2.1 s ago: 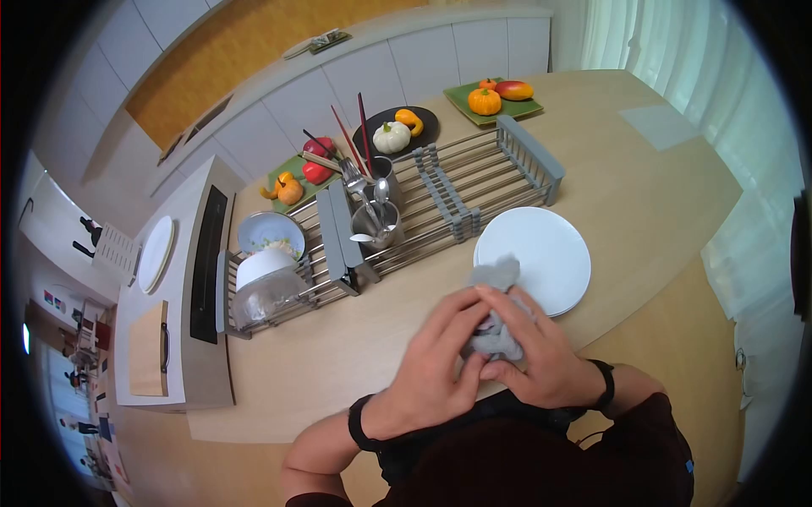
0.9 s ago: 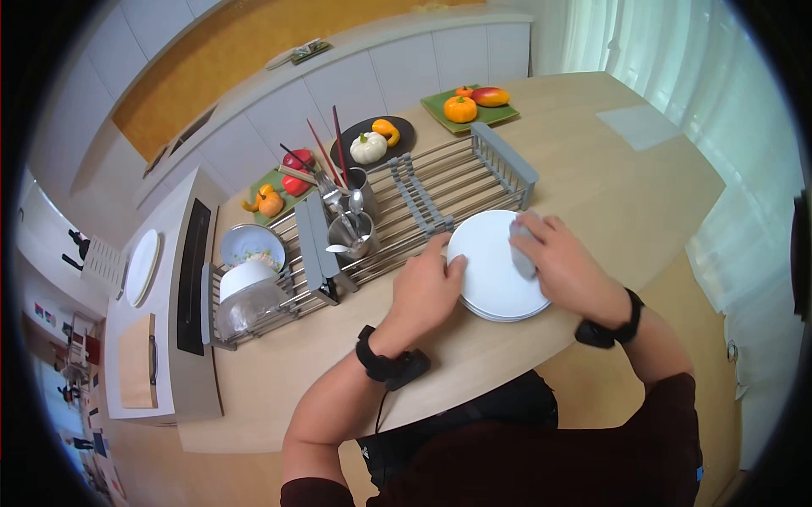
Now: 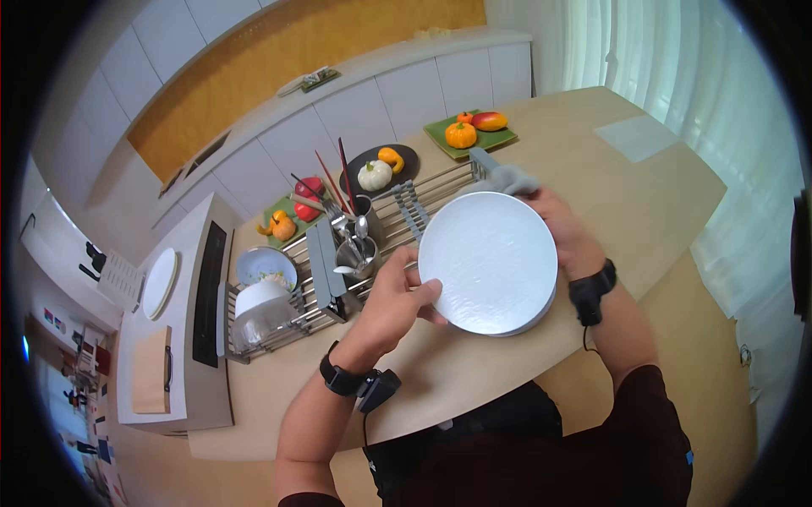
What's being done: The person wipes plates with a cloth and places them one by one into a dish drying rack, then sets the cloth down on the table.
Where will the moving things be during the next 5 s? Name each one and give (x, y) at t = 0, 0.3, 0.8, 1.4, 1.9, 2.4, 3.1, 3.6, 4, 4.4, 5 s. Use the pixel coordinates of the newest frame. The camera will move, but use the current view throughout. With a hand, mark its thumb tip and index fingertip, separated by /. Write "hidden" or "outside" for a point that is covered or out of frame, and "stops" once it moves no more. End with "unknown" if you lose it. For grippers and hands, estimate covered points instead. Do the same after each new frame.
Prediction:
grey and purple cloth: (504, 181) (520, 168) (529, 172) (523, 173) (524, 175) (526, 191) (499, 292) (472, 295) (530, 252) (521, 188) (541, 179)
white plate: (487, 262) (447, 158) (443, 157) (436, 169) (435, 169) (429, 176) stops
white plate: hidden (502, 282) (502, 282) (502, 282) (502, 282) (502, 282) (500, 282) (503, 283) (492, 279) (445, 202) (438, 164)
left hand: (439, 278)/(430, 257) (378, 160)/(374, 134) (424, 139)/(426, 131) (416, 153)/(420, 142) (413, 151)/(411, 136) (451, 280)/(433, 248) (456, 281)/(453, 262) (454, 287)/(451, 274) (445, 284)/(438, 269) (383, 197)/(380, 176) (422, 148)/(422, 138)
right hand: (514, 201)/(498, 188) (505, 180)/(491, 172) (530, 175)/(525, 166) (522, 180)/(519, 169) (522, 179)/(519, 169) (536, 203)/(526, 184) (508, 317)/(500, 304) (497, 316)/(470, 296) (539, 272)/(527, 246) (520, 181)/(503, 172) (548, 174)/(541, 165)

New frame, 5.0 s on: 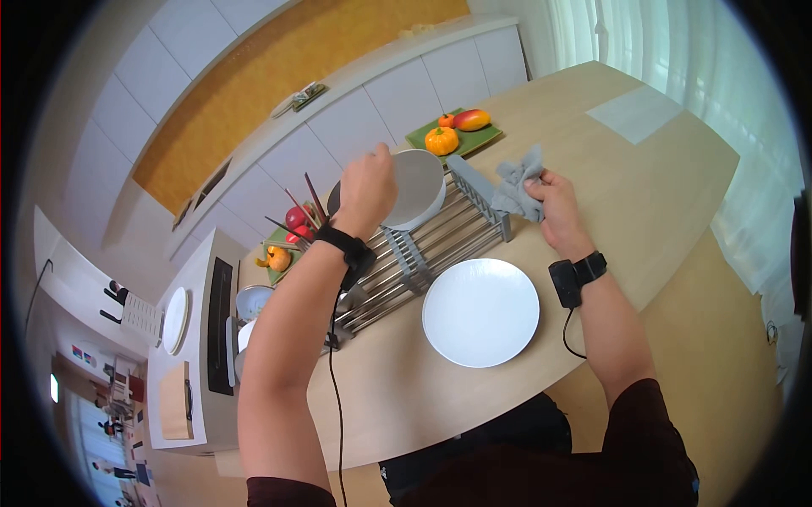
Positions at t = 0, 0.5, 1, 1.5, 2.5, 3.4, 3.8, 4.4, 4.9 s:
grey and purple cloth: (519, 186) (517, 186) (515, 186) (512, 187) (436, 340) (532, 256) (472, 282) (525, 185) (517, 189)
white plate: (481, 312) (481, 312) (481, 312) (481, 312) (472, 317) (460, 308) (378, 232) (403, 189) (408, 192)
left hand: (382, 175)/(381, 164) (380, 180)/(377, 168) (391, 168)/(394, 150) (419, 185)/(403, 151) (424, 328)/(421, 305) (406, 340)/(409, 309) (339, 277)/(327, 257) (379, 188)/(381, 164) (384, 185)/(386, 166)
right hand: (525, 180)/(517, 170) (522, 182)/(514, 171) (520, 183)/(512, 171) (517, 188)/(511, 174) (464, 359)/(425, 329) (536, 265)/(525, 247) (459, 242)/(436, 223) (530, 177)/(520, 169) (520, 186)/(510, 179)

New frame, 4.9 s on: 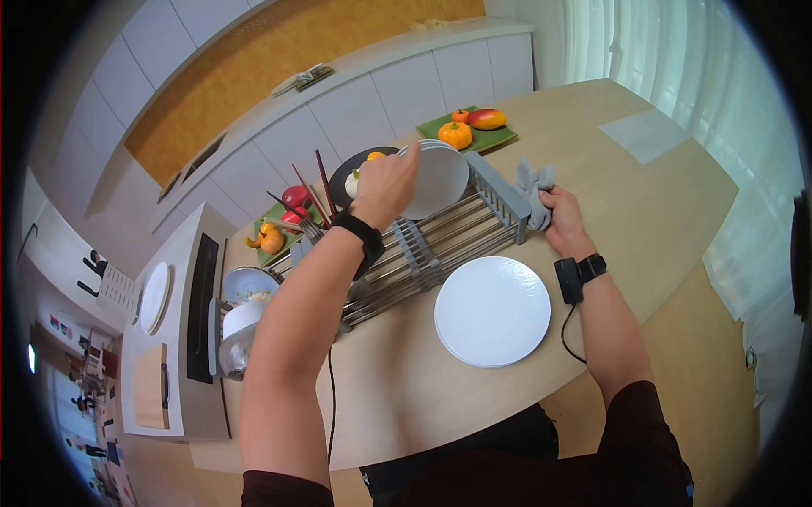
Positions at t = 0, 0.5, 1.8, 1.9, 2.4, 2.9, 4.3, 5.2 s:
grey and purple cloth: (534, 194) (532, 194) (458, 305) (447, 312) (464, 307) (490, 328) (521, 233) (538, 196)
white plate: (428, 183) (428, 183) (406, 195) (406, 195) (406, 195) (406, 195) hidden hidden
white plate: (492, 311) (492, 311) (492, 311) (492, 311) (492, 311) (484, 320) (449, 193) (433, 186)
left hand: (403, 172)/(407, 153) (401, 170)/(398, 146) (448, 332)/(434, 301) (449, 330)/(433, 298) (445, 328)/(434, 299) (436, 341)/(433, 307) (383, 211)/(370, 189) (410, 170)/(412, 157)
right hand: (538, 191)/(528, 182) (536, 191)/(527, 181) (486, 318)/(457, 293) (472, 333)/(442, 305) (493, 323)/(466, 297) (517, 340)/(487, 320) (514, 205)/(496, 193) (551, 187)/(537, 177)

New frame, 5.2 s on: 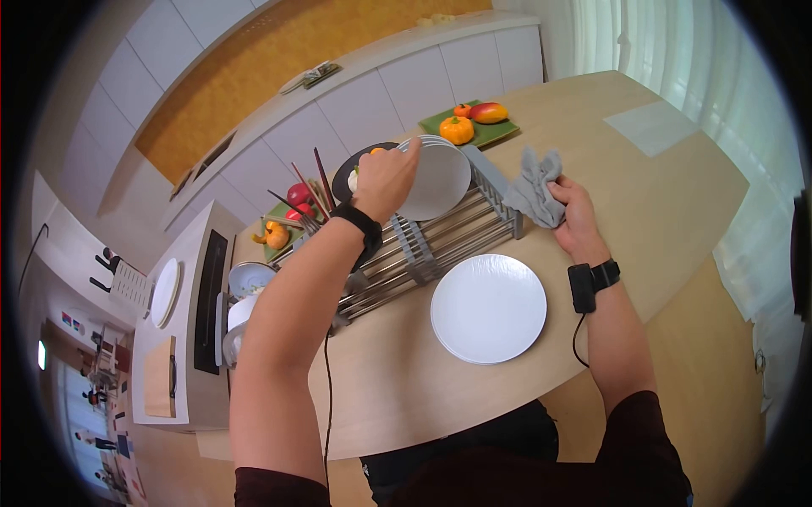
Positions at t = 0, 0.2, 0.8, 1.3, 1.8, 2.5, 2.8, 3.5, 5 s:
grey and purple cloth: (535, 190) (533, 190) (536, 193) (452, 309) (478, 308) (457, 306) (436, 341) (428, 338) (511, 202)
white plate: (488, 308) (488, 308) (488, 308) (488, 308) (488, 308) (485, 308) (484, 310) (481, 314) (431, 188)
left hand: (405, 165)/(407, 152) (398, 165)/(400, 149) (442, 336)/(426, 298) (449, 364)/(433, 337) (448, 361)/(433, 344) (433, 320)/(422, 300) (420, 325)/(421, 309) (424, 330)/(422, 320) (404, 178)/(407, 160)
right hand: (549, 181)/(535, 170) (546, 182)/(533, 172) (542, 193)/(533, 177) (474, 325)/(448, 297) (503, 324)/(476, 303) (484, 320)/(449, 294) (460, 356)/(424, 333) (454, 339)/(423, 326) (522, 194)/(508, 183)

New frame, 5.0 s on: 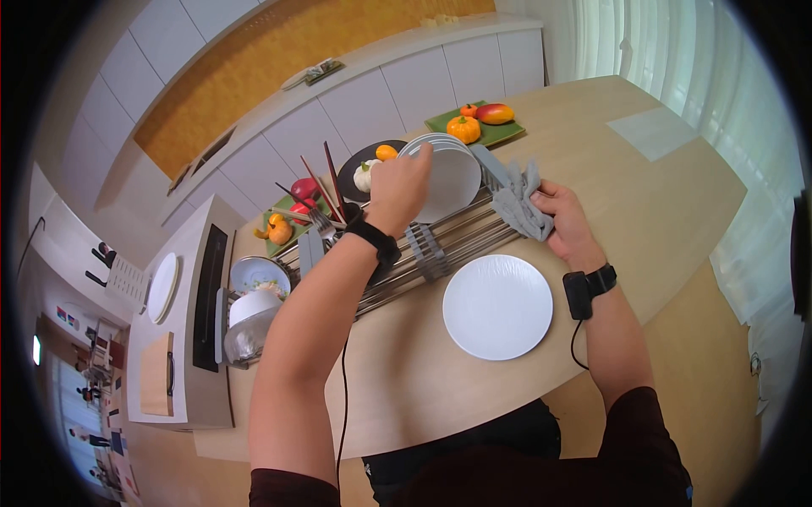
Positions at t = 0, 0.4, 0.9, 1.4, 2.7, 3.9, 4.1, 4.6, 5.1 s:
grey and purple cloth: (521, 200) (513, 209) (476, 293) (494, 334) (486, 336) (544, 191) (535, 196) (530, 199) (525, 216)
white plate: (497, 307) (497, 307) (497, 307) (497, 307) (493, 306) (438, 186) stops
left hand: (416, 174)/(419, 156) (456, 235)/(443, 210) (469, 359)/(451, 324) (463, 356)/(444, 336) (442, 312)/(439, 300) (406, 177)/(412, 155) (413, 174)/(417, 151) (415, 166)/(419, 151) (444, 276)/(429, 260)
right hand: (532, 193)/(518, 182) (526, 210)/(511, 194) (500, 299)/(482, 277) (519, 344)/(494, 323) (516, 351)/(489, 334) (554, 189)/(545, 175) (547, 193)/(537, 177) (540, 199)/(530, 179) (539, 226)/(528, 203)

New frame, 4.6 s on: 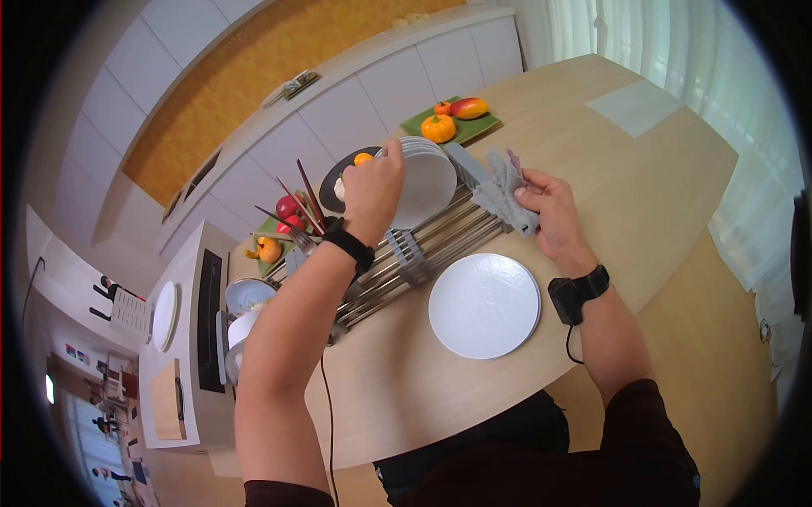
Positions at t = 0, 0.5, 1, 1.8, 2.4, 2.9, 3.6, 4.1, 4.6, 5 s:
grey and purple cloth: (505, 193) (499, 212) (428, 323) (421, 326) (514, 234) (483, 248) (508, 181) (501, 186) (481, 201) (447, 269)
white plate: (485, 305) (485, 305) (485, 305) (476, 306) (459, 292) (394, 198) (421, 194) stops
left hand: (386, 173)/(388, 157) (422, 281)/(406, 267) (435, 328)/(431, 307) (434, 341)/(426, 320) (415, 339)/(406, 308) (346, 249)/(323, 221) (393, 186)/(403, 159) (383, 189)/(381, 167) (434, 314)/(419, 295) (452, 349)/(440, 307)
right hand: (515, 191)/(503, 172) (515, 220)/(502, 197) (449, 348)/(417, 320) (449, 344)/(419, 323) (510, 230)/(493, 208) (473, 224)/(448, 212) (516, 175)/(508, 158) (507, 185)/(501, 169) (492, 202)/(484, 184) (470, 274)/(454, 263)

